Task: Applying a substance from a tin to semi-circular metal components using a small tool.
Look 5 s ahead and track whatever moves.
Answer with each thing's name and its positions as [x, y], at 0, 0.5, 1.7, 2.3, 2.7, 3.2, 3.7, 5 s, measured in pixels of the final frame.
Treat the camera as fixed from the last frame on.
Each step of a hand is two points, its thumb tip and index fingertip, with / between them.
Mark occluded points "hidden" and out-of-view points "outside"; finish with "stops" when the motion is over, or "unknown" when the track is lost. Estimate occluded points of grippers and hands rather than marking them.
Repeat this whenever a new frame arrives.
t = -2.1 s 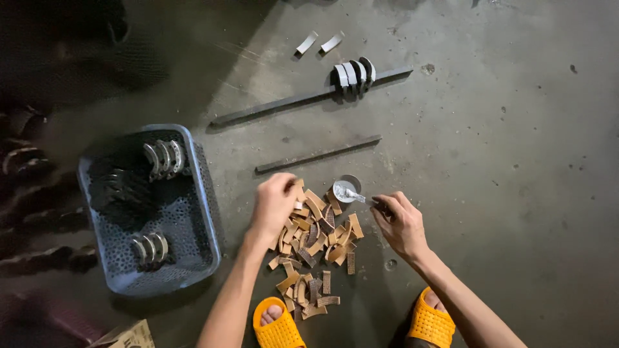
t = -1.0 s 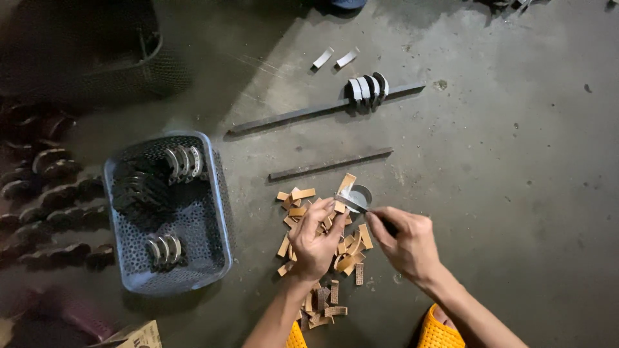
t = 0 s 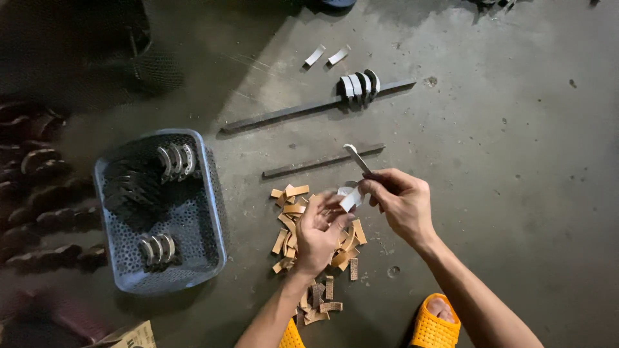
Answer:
small flat metal spatula: [360, 161] [347, 194] [387, 168] [359, 183] [341, 197] [355, 192] [385, 166] [363, 183]
curved tan brake lining strip: [352, 198] [338, 183] [288, 40] [297, 54] stops
curved tan brake lining strip: [297, 190] [297, 190] [297, 190] [299, 192] [312, 186] [329, 192] [332, 192] [325, 180]
left hand: [354, 213]/[340, 191] [339, 200]/[327, 195] [285, 51]/[277, 45] [291, 203]/[289, 190] [313, 204]/[302, 196] [331, 211]/[318, 207] [328, 206]/[319, 194] [324, 197]/[313, 195]
right hand: [361, 183]/[363, 178] [360, 206]/[356, 213] [396, 183]/[392, 183] [371, 194]/[366, 198] [355, 210]/[350, 220] [368, 201]/[364, 207] [396, 179]/[389, 183] [373, 189]/[370, 196]

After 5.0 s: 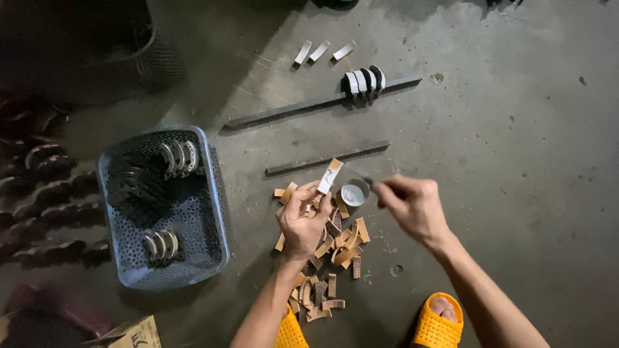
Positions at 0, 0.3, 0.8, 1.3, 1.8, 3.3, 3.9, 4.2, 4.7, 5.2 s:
small flat metal spatula: [368, 180] [361, 173] [393, 187] [387, 190] [372, 194] [377, 188] [350, 202] [357, 207] [397, 164] [360, 162]
curved tan brake lining strip: [330, 176] [340, 180] [334, 44] [340, 38] stops
curved tan brake lining strip: [288, 192] [288, 192] [288, 192] [288, 192] [288, 192] [286, 185] [337, 192] [337, 190] [336, 193] [352, 202]
left hand: [329, 193]/[317, 191] [339, 195]/[330, 192] [328, 53]/[325, 50] [336, 51]/[337, 54] [359, 201]/[354, 163] [288, 186]/[285, 180] [339, 213]/[327, 211] [341, 211]/[328, 211] [332, 209]/[324, 196] [351, 218]/[334, 191]
right hand: [377, 186]/[374, 193] [375, 179]/[371, 187] [404, 201]/[397, 208] [401, 204]/[398, 198] [387, 194]/[394, 209] [386, 196]/[389, 184] [366, 214]/[362, 223] [371, 214]/[364, 219] [410, 179]/[402, 182] [363, 184]/[363, 179]

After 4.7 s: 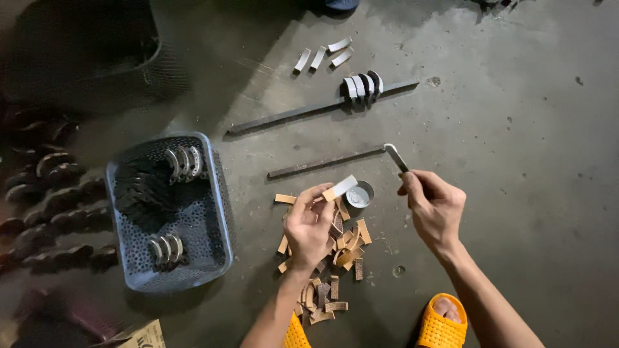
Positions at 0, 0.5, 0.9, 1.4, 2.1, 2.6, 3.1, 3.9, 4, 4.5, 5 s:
small flat metal spatula: [398, 159] [362, 158] [358, 190] [356, 195] [409, 178] [375, 174] [341, 193] [339, 201] [347, 193] [351, 188] [325, 184]
curved tan brake lining strip: [339, 188] [355, 197] [341, 182] [342, 182] [367, 46] [371, 52] stops
curved tan brake lining strip: [285, 199] [285, 199] [285, 199] [285, 199] [285, 199] [285, 199] [282, 210] [326, 195] [324, 195] [331, 197] [332, 221]
left hand: [335, 202]/[328, 190] [354, 213]/[337, 187] [342, 200]/[330, 195] [341, 199]/[330, 198] [360, 53]/[355, 50] [318, 123]/[315, 125] [274, 221]/[274, 212] [332, 213]/[318, 207] [332, 212]/[318, 207] [332, 215]/[322, 210] [330, 203]/[341, 190]
right hand: [409, 173]/[402, 176] [365, 179]/[365, 175] [371, 200]/[365, 204] [371, 204]/[365, 208] [418, 192]/[408, 196] [388, 186]/[381, 189] [351, 204]/[351, 202] [354, 211]/[353, 222] [362, 202]/[358, 209] [363, 198]/[358, 206] [336, 206]/[334, 198]

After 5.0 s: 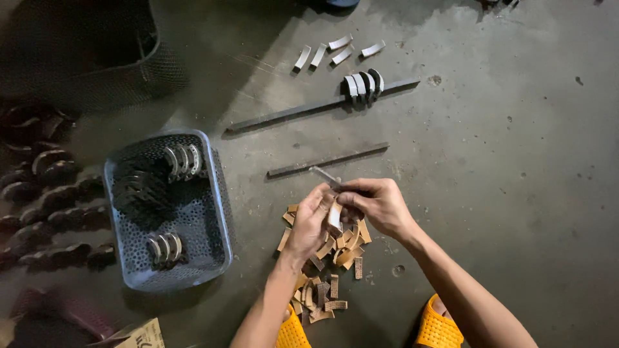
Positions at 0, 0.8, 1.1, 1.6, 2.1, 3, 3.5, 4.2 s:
small flat metal spatula: [328, 177] [345, 188] [346, 194] [402, 157] [406, 180] [372, 201] [370, 197] [373, 202]
curved tan brake lining strip: [335, 214] [329, 182] [333, 181] [331, 132] [405, 30] [392, 52] stops
left hand: [333, 196]/[343, 183] [331, 200]/[320, 196] [332, 201]/[321, 196] [322, 156]/[316, 153] [392, 43]/[388, 35] [360, 209]/[351, 170] [347, 214]/[348, 208] [333, 224]/[336, 217]
right hand: [339, 199]/[337, 191] [360, 197]/[363, 209] [360, 199]/[357, 207] [409, 171]/[403, 178] [416, 193]/[408, 199] [387, 202]/[393, 213] [380, 204]/[380, 208] [385, 214]/[387, 211]

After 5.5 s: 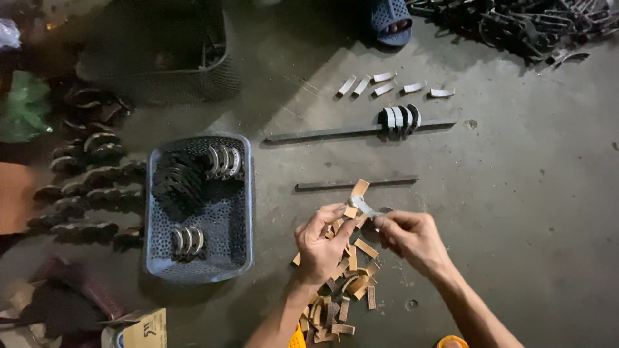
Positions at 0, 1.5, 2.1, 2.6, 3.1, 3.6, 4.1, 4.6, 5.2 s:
small flat metal spatula: [366, 209] [370, 164] [378, 189] [390, 179] [419, 180] [402, 185] [393, 200] [379, 212] [402, 195]
curved tan brake lining strip: [356, 198] [366, 197] [360, 186] [372, 184] [368, 84] [369, 94] stops
curved tan brake lining strip: hidden hidden hidden hidden hidden hidden [334, 193] [369, 206] [370, 208]
left hand: [360, 219]/[347, 216] [367, 206]/[347, 177] [363, 204]/[354, 201] [369, 201]/[360, 196] [360, 93]/[356, 84] [327, 191]/[336, 192] [327, 208]/[324, 198] [366, 225]/[356, 217] [366, 225]/[359, 214]
right hand: [379, 222]/[374, 231] [376, 184]/[375, 175] [390, 198]/[387, 213] [402, 189]/[397, 195] [428, 195]/[423, 194] [414, 197]/[408, 198] [405, 213]/[399, 216] [392, 226]/[388, 235] [414, 209]/[407, 214]

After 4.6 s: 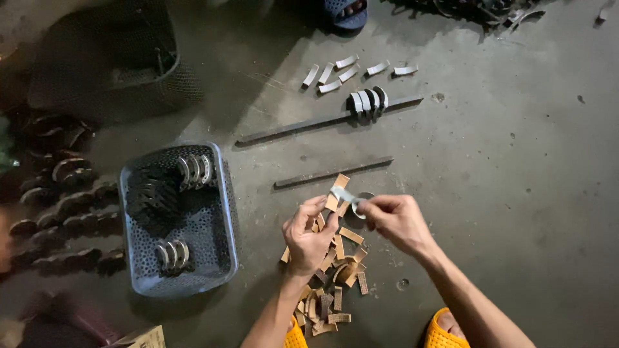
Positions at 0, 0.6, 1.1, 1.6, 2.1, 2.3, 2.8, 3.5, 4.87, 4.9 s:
small flat metal spatula: [348, 197] [368, 177] [336, 176] [368, 165] [367, 186] [360, 195] [405, 182] [434, 179] [339, 204] [339, 205]
curved tan brake lining strip: [337, 192] [337, 194] [342, 217] [346, 194] [338, 189] [345, 191] [336, 141] [376, 61] stops
left hand: [337, 212]/[326, 205] [337, 212]/[328, 202] [336, 200]/[342, 183] [344, 213]/[334, 206] [337, 207]/[327, 203] [343, 209]/[333, 206] [329, 152]/[322, 146] [355, 74]/[356, 73] [313, 219]/[305, 216] [315, 221]/[307, 219]
right hand: [362, 209]/[361, 219] [381, 189]/[375, 195] [350, 195]/[345, 187] [377, 179]/[370, 192] [382, 199]/[376, 205] [373, 204]/[369, 207] [412, 196]/[404, 201] [442, 191]/[434, 194] [353, 218]/[349, 231] [353, 219]/[349, 233]

